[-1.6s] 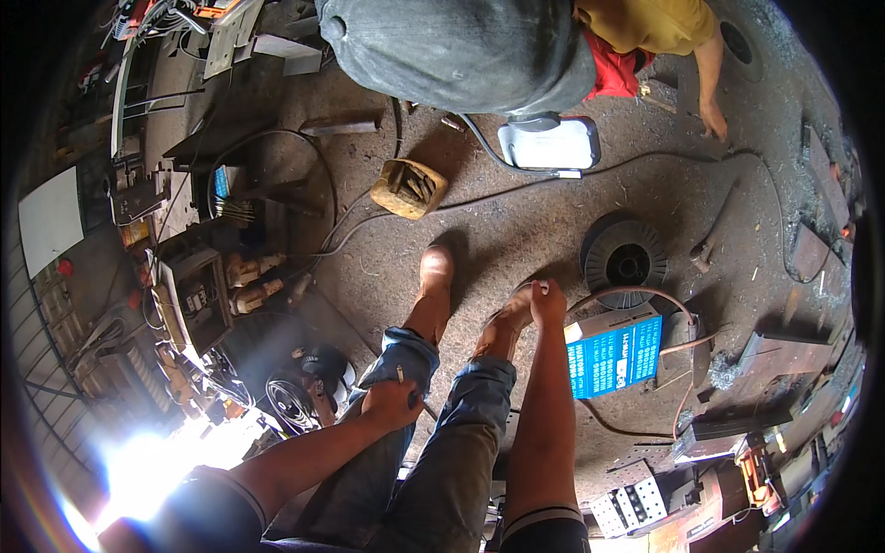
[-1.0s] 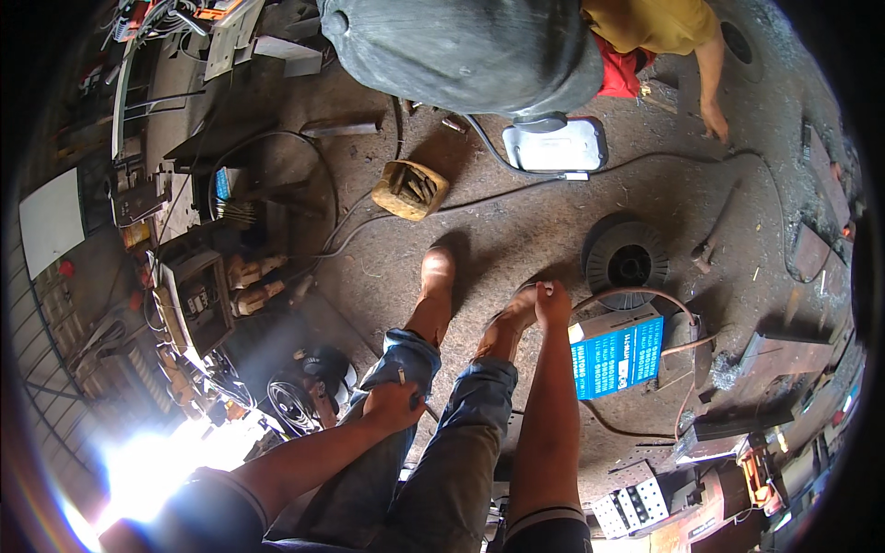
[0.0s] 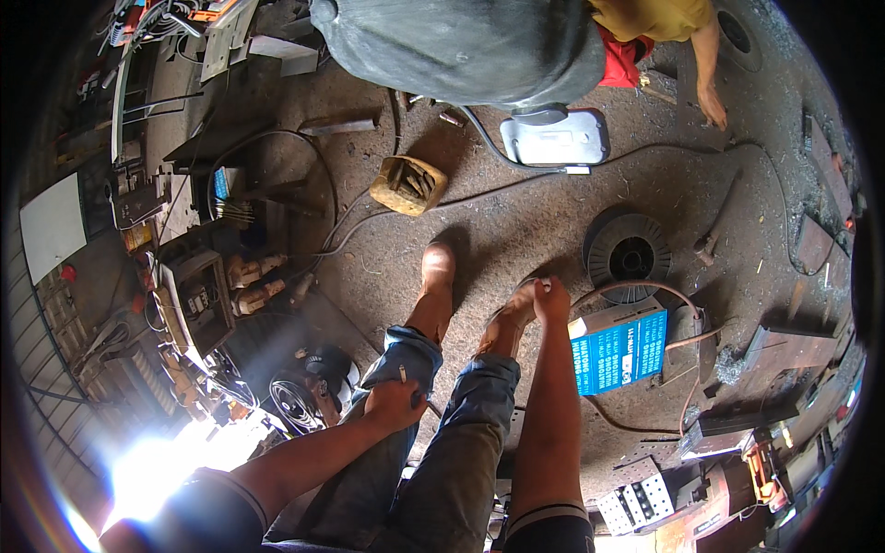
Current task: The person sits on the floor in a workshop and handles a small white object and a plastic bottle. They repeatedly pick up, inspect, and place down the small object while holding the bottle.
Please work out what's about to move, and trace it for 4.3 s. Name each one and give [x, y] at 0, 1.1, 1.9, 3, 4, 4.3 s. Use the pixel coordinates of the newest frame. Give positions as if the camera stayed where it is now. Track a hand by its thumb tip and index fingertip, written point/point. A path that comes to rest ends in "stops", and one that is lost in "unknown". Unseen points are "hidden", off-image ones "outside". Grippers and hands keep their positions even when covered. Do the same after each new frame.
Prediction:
black wire spool: [629, 256] [629, 256] [629, 256] [632, 261] [507, 318] [535, 309]
left hand: [425, 399]/[413, 394] [424, 399]/[413, 394] [420, 399]/[411, 393] [421, 394]/[410, 386] [497, 337]/[486, 334] [528, 348]/[516, 344]
right hand: [536, 278]/[545, 280] [536, 280]/[544, 282] [523, 273]/[534, 273] [607, 280]/[595, 278] [492, 373]/[473, 368] [554, 383]/[532, 376]

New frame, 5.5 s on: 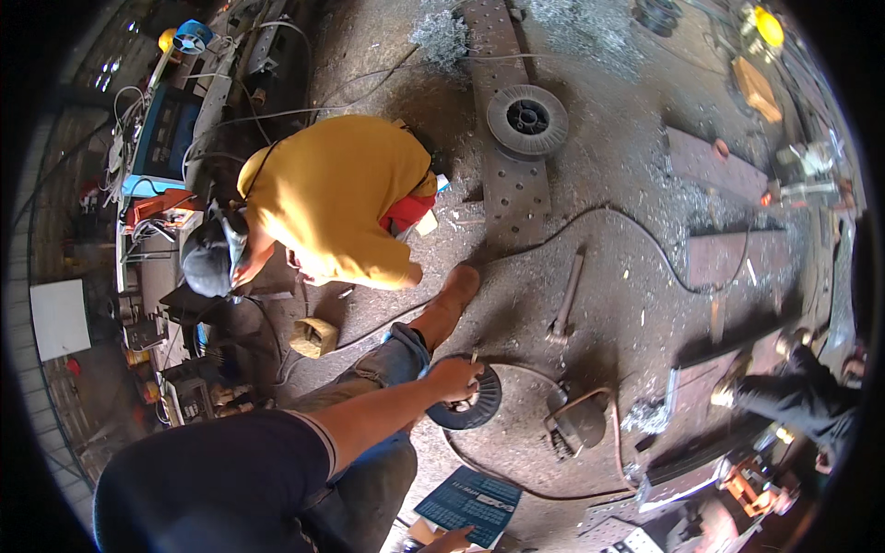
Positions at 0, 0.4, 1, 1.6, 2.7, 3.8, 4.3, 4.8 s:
white cigarette: [474, 358] hidden hidden hidden outside hidden hidden hidden
grey wire spool: [527, 120] [527, 120] [545, 115] [582, 27] outside outside stops
blue cardboard box: [467, 506] [479, 431] [696, 323] [749, 155] [732, 24] outside outside outside
left hand: [476, 386]/[479, 371] [499, 221]/[494, 219] [534, 115]/[525, 114] [568, 17]/[562, 14] outside outside outside outside
right hand: [476, 518]/[470, 520] [490, 472]/[489, 486] [659, 364]/[661, 393] [740, 185]/[746, 215] [756, 48]/[763, 61] [685, 8]/[700, 10] outside outside

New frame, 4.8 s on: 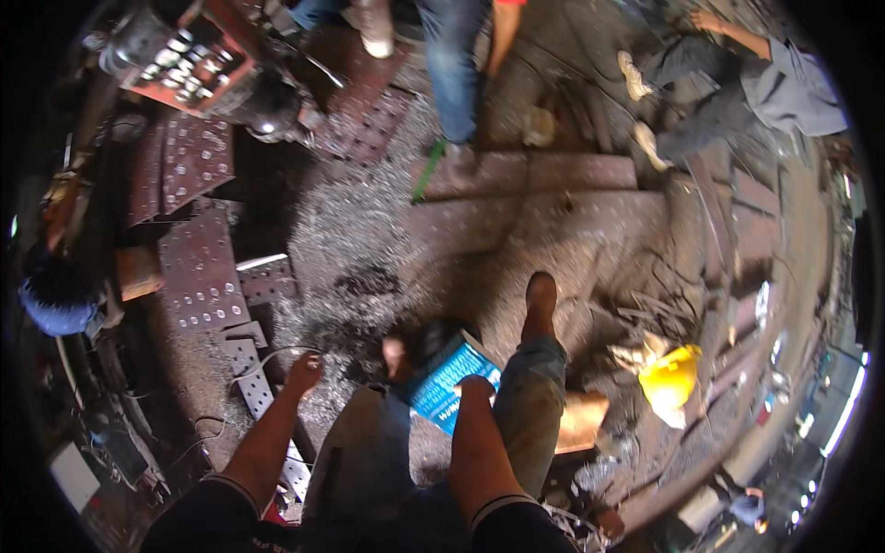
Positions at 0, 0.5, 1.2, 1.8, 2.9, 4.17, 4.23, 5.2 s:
white cigarette: hidden hidden [411, 217] [420, 233] [394, 204] [379, 216] [361, 217] [340, 197]
blue cardboard box: [454, 383] [426, 330] stops
left hand: [322, 367]/[315, 356] [397, 325]/[389, 317] [427, 244]/[421, 238] [430, 242]/[424, 226] [421, 227]/[416, 208] [422, 231]/[414, 208] [404, 223]/[391, 204] [373, 200]/[360, 184]
right hand: [449, 389]/[466, 388] [456, 294]/[463, 298] [449, 209]/[456, 205] [461, 221]/[466, 217] [454, 211]/[453, 215] [428, 180]/[429, 174] [416, 164]/[418, 158] [366, 9]/outside

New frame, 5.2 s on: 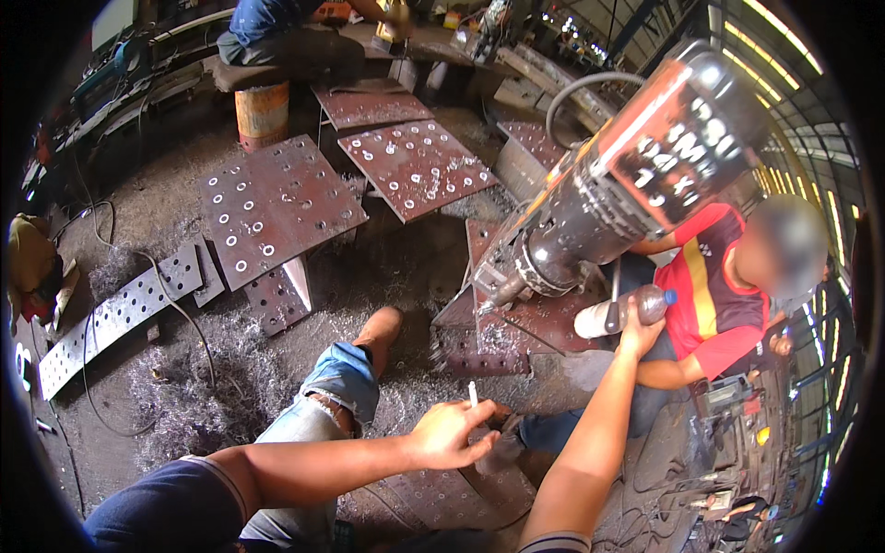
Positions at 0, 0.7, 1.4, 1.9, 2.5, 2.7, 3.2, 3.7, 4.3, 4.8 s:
white cigarette: [473, 394] [457, 449] [431, 326] [403, 302] [407, 316] [411, 318] [408, 313] [412, 315] [410, 313] [486, 428]
plastic bottle with blue cap: [622, 312] [507, 482] [473, 456] [445, 440] [448, 447] [450, 443] [448, 441] [449, 443] [441, 443] [415, 472]
thin metal rod: hidden hidden hidden [459, 277] [457, 285] [464, 287] [459, 289] [461, 293] [454, 281] [448, 310]
left hand: [494, 438]/[502, 411] [486, 512]/[479, 458] [478, 386]/[463, 358] [456, 335]/[453, 337] [460, 350]/[464, 348] [460, 357]/[472, 344] [457, 348]/[457, 353] [458, 349]/[459, 353] [458, 347]/[459, 353] [492, 501]/[549, 431]
right hand: [632, 297]/[661, 304] [556, 460]/[550, 437] [490, 458]/[471, 444] [459, 445]/[448, 440] [459, 450]/[441, 444] [457, 449]/[453, 439] [451, 448]/[450, 439] [455, 448]/[455, 440] [445, 447]/[453, 442] [438, 447]/[459, 437]

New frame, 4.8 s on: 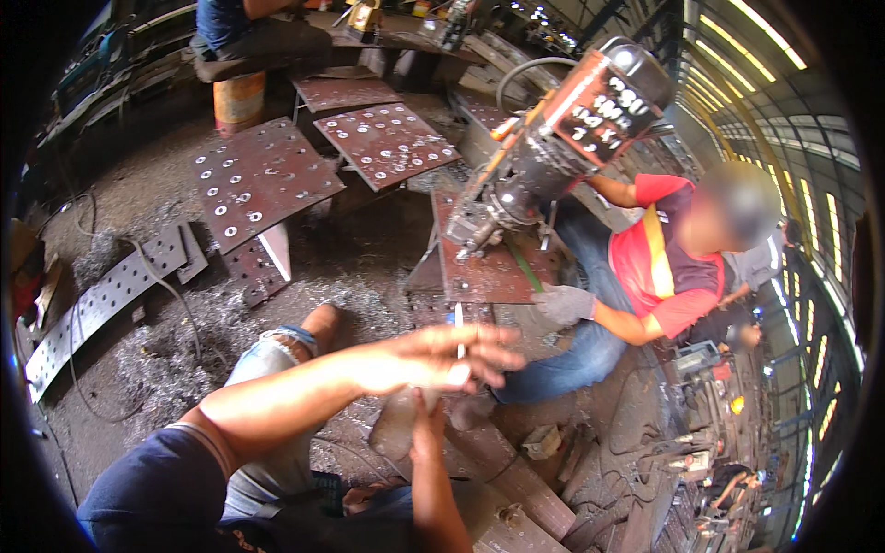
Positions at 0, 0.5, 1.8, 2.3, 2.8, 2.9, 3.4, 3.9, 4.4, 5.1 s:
white cigarette: [459, 321] hidden hidden hidden [364, 181] [305, 195] hidden hidden hidden hidden
plastic bottle with blue cap: [398, 422] [416, 390] [411, 379] [418, 375] [416, 387] [411, 384] [414, 391] [414, 389] [407, 382] [471, 389]
left hand: [469, 375]/[514, 335] outside outside unknown
right hand: [418, 393]/[437, 388] [411, 393]/[421, 388] [400, 392]/[415, 384] [402, 395]/[413, 386] [410, 394]/[423, 388] [408, 389]/[416, 384] [412, 393]/[412, 390] [415, 389]/[417, 385] [400, 382]/[399, 381] [468, 401]/[475, 388]

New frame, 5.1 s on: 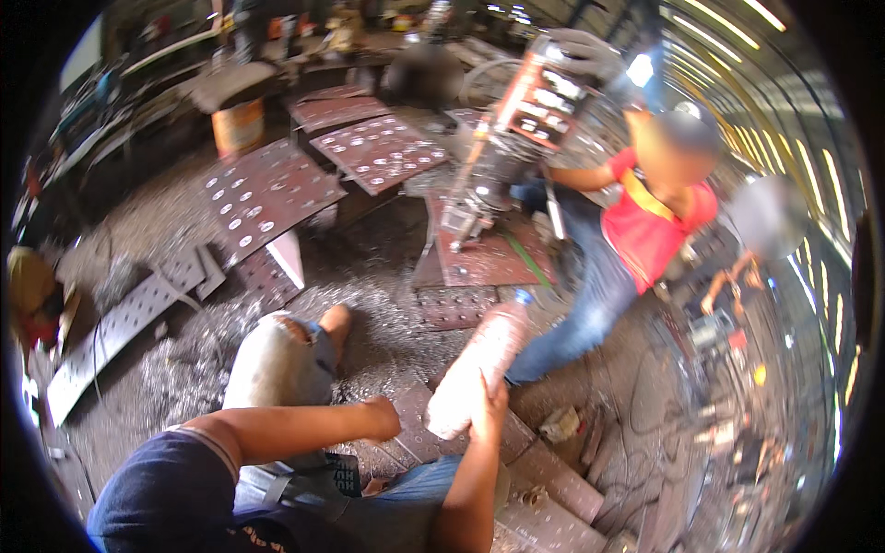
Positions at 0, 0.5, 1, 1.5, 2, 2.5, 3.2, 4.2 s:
plastic bottle with blue cap: [478, 365] [448, 373] [422, 354] [427, 365] [422, 362] [424, 365] [423, 368] [429, 355]
left hand: [372, 434]/[372, 432] [411, 482]/[406, 473] [378, 471]/[383, 464] [392, 468]/[398, 460] [388, 468]/[393, 461] stops
right hand: [476, 375]/[484, 365] [463, 370]/[452, 369] [434, 348]/[431, 350] [436, 361]/[429, 362] [433, 360]/[431, 356] [437, 358]/[430, 359] [437, 355]/[425, 361] [433, 355]/[442, 349]

